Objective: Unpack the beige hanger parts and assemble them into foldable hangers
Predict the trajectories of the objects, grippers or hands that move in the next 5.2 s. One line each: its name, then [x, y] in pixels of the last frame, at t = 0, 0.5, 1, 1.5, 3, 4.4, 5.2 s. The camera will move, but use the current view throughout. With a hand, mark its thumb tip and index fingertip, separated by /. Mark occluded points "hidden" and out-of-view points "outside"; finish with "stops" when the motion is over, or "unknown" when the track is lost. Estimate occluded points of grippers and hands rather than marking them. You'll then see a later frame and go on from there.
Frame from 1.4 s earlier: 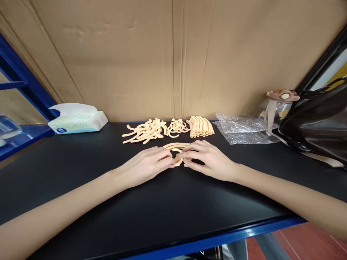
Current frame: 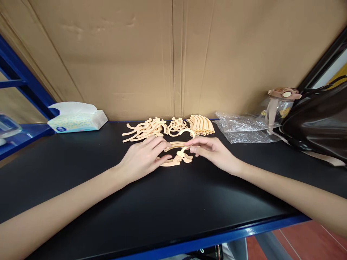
beige curved grooved hanger arm: [176, 147] [177, 146] [175, 147] [167, 139] [163, 150] [175, 155] [173, 154]
left hand: [170, 156]/[168, 149] [169, 153]/[163, 151] [165, 150]/[160, 153] [150, 131]/[145, 131] [160, 150]/[158, 156] [176, 163]/[178, 157] [174, 158]/[179, 154]
right hand: [191, 150]/[184, 147] [193, 142]/[190, 143] [193, 143]/[190, 144] [194, 141]/[191, 143] [191, 147]/[188, 148] [188, 152]/[184, 150] [189, 153]/[185, 151]

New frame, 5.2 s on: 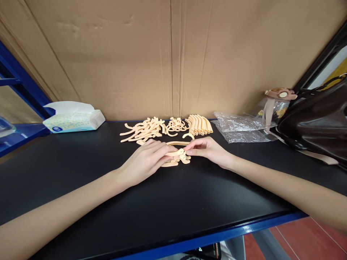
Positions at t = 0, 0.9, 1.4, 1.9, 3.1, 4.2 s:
left hand: [172, 157]/[177, 154] [171, 158]/[175, 155] [169, 158]/[175, 156] [168, 158]/[174, 157] [174, 163]/[179, 162] [174, 156]/[174, 154]
right hand: [187, 153]/[184, 150] [189, 151]/[186, 150] [187, 152]/[184, 151] [186, 152]/[185, 151] [185, 151]/[183, 152] [189, 145]/[187, 145]

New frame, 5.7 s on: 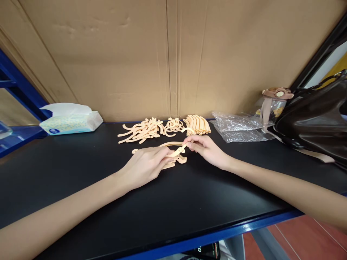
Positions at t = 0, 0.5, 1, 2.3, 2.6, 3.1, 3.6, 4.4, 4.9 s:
beige hanger hook: [191, 133] [192, 133] [190, 134] [158, 132] [158, 131] [166, 135] [165, 134] [165, 135] [169, 137]
beige curved grooved hanger arm: [169, 155] [168, 155] [169, 156] [141, 160] [140, 159] [146, 165] stops
beige curved grooved hanger arm: [173, 143] [173, 143] [173, 143] [181, 146] [179, 148] [178, 150] [177, 152] [177, 154] [176, 156]
left hand: [171, 159]/[173, 155] [171, 158]/[172, 155] [171, 159]/[172, 154] [160, 143]/[159, 145] [157, 138]/[160, 140] [165, 146]/[170, 144] [166, 149]/[168, 148] [165, 147]/[171, 146] [168, 157]/[172, 156]
right hand: [186, 143]/[184, 148] [185, 145]/[183, 149] [183, 148]/[180, 150] [190, 145]/[181, 147] [183, 150]/[182, 150] [184, 152]/[180, 149] [184, 154]/[180, 152] [183, 155]/[179, 152] [182, 158]/[178, 155]

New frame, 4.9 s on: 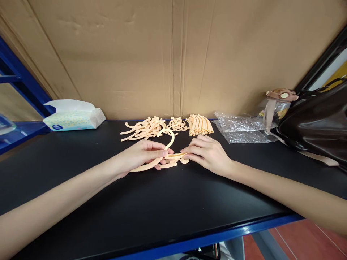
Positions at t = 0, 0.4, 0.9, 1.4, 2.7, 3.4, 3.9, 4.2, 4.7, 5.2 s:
beige hanger hook: [172, 136] [175, 135] [179, 134] [180, 135] [182, 133] [176, 147] [186, 135] [184, 138] [180, 140] [183, 133]
beige curved grooved hanger arm: [149, 165] [151, 160] [148, 153] [146, 154] [180, 163] [178, 158] [187, 141] [187, 143] [184, 147] [182, 139]
beige curved grooved hanger arm: [179, 155] [179, 157] [180, 157] [180, 157] [186, 129] [180, 141] [187, 131] [187, 134] [186, 135] [186, 127]
beige notched hanger extension: [171, 159] [171, 159] [171, 159] [171, 159] [171, 159] [171, 159] [171, 159] [172, 159] [165, 149] [160, 140]
left hand: [171, 155]/[175, 155] [169, 149]/[174, 153] [168, 157]/[163, 159] [167, 157]/[163, 160] [176, 167]/[173, 161] [175, 159]/[157, 157] [168, 150]/[169, 135] [175, 172]/[181, 160] [161, 147]/[170, 144] [163, 143]/[155, 152]
right hand: [185, 156]/[181, 154] [186, 157]/[181, 155] [185, 159]/[181, 156] [185, 159]/[180, 158] [191, 145]/[194, 148] [184, 170]/[186, 160] [191, 149]/[197, 148] [191, 152]/[195, 150] [190, 151]/[189, 149] [192, 140]/[190, 145]

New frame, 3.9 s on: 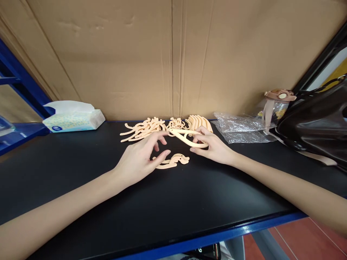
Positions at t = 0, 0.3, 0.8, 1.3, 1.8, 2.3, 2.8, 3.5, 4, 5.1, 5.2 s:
beige hanger hook: [185, 135] [184, 138] [180, 140] [183, 133] [181, 136] [180, 141] [180, 142] [181, 143] [180, 143] [190, 123] [190, 123]
beige curved grooved hanger arm: [187, 142] [187, 144] [184, 147] [182, 139] [180, 145] [179, 149] [179, 151] [180, 151] [179, 152] [180, 146] [180, 146]
beige curved grooved hanger arm: [187, 131] [187, 135] [185, 136] [185, 128] [184, 131] [182, 135] [180, 137] [181, 137] [181, 138] [196, 120] [196, 120]
beige notched hanger extension: [171, 159] [172, 159] [165, 150] [160, 140] [157, 144] [158, 147] [160, 150] [161, 151] [160, 154] [160, 141] [160, 141]
left hand: [168, 151]/[169, 135] [175, 172]/[181, 161] [161, 147]/[170, 145] [163, 143]/[155, 152] [168, 148]/[152, 152] [165, 150]/[152, 155] [166, 153]/[154, 157] [166, 153]/[156, 156] [166, 155]/[156, 154] [149, 143]/[162, 142] [148, 142]/[161, 141]
right hand: [191, 150]/[196, 149] [191, 153]/[194, 151] [190, 152]/[189, 149] [192, 140]/[190, 146] [190, 145]/[189, 149] [190, 147]/[189, 152] [190, 147]/[191, 152] [189, 155]/[193, 154] [188, 155]/[193, 155] [194, 141]/[190, 129] [194, 141]/[190, 129]

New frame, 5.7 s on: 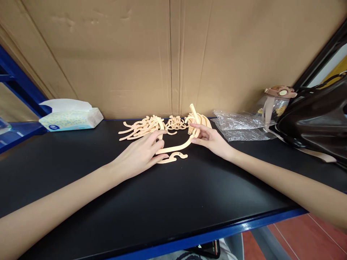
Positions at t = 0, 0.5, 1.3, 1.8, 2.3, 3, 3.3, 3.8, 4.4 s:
beige hanger hook: [189, 121] [186, 124] [177, 136] [176, 139] [176, 141] [164, 137] [158, 137] [164, 154] [162, 152]
beige curved grooved hanger arm: [176, 149] [175, 155] [177, 153] [174, 159] [173, 154] [155, 148] [144, 151] [150, 150] [154, 147]
beige curved grooved hanger arm: [196, 118] [192, 122] [182, 131] [183, 135] [180, 138] [171, 141] [163, 146] [164, 164] [161, 161]
beige notched hanger extension: [161, 131] [172, 140] [165, 142] [165, 153] [172, 144] [159, 137] [151, 139] [160, 146] [162, 145]
beige notched hanger extension: [170, 159] [170, 159] [170, 159] [170, 159] [170, 159] [170, 159] [169, 164] [201, 161] [193, 153]
left hand: [166, 154]/[160, 153] [166, 161]/[169, 155] [168, 151]/[165, 142] [166, 146]/[152, 155] [169, 145]/[163, 141] [164, 139]/[161, 149] [159, 136]/[156, 144] [165, 149]/[158, 154] [160, 147]/[159, 146]
right hand: [191, 141]/[189, 125] [190, 145]/[186, 132] [189, 159]/[186, 148] [187, 160]/[181, 148] [187, 164]/[176, 145] [188, 158]/[177, 150] [185, 158]/[180, 151] [191, 147]/[186, 146] [191, 151]/[194, 155]

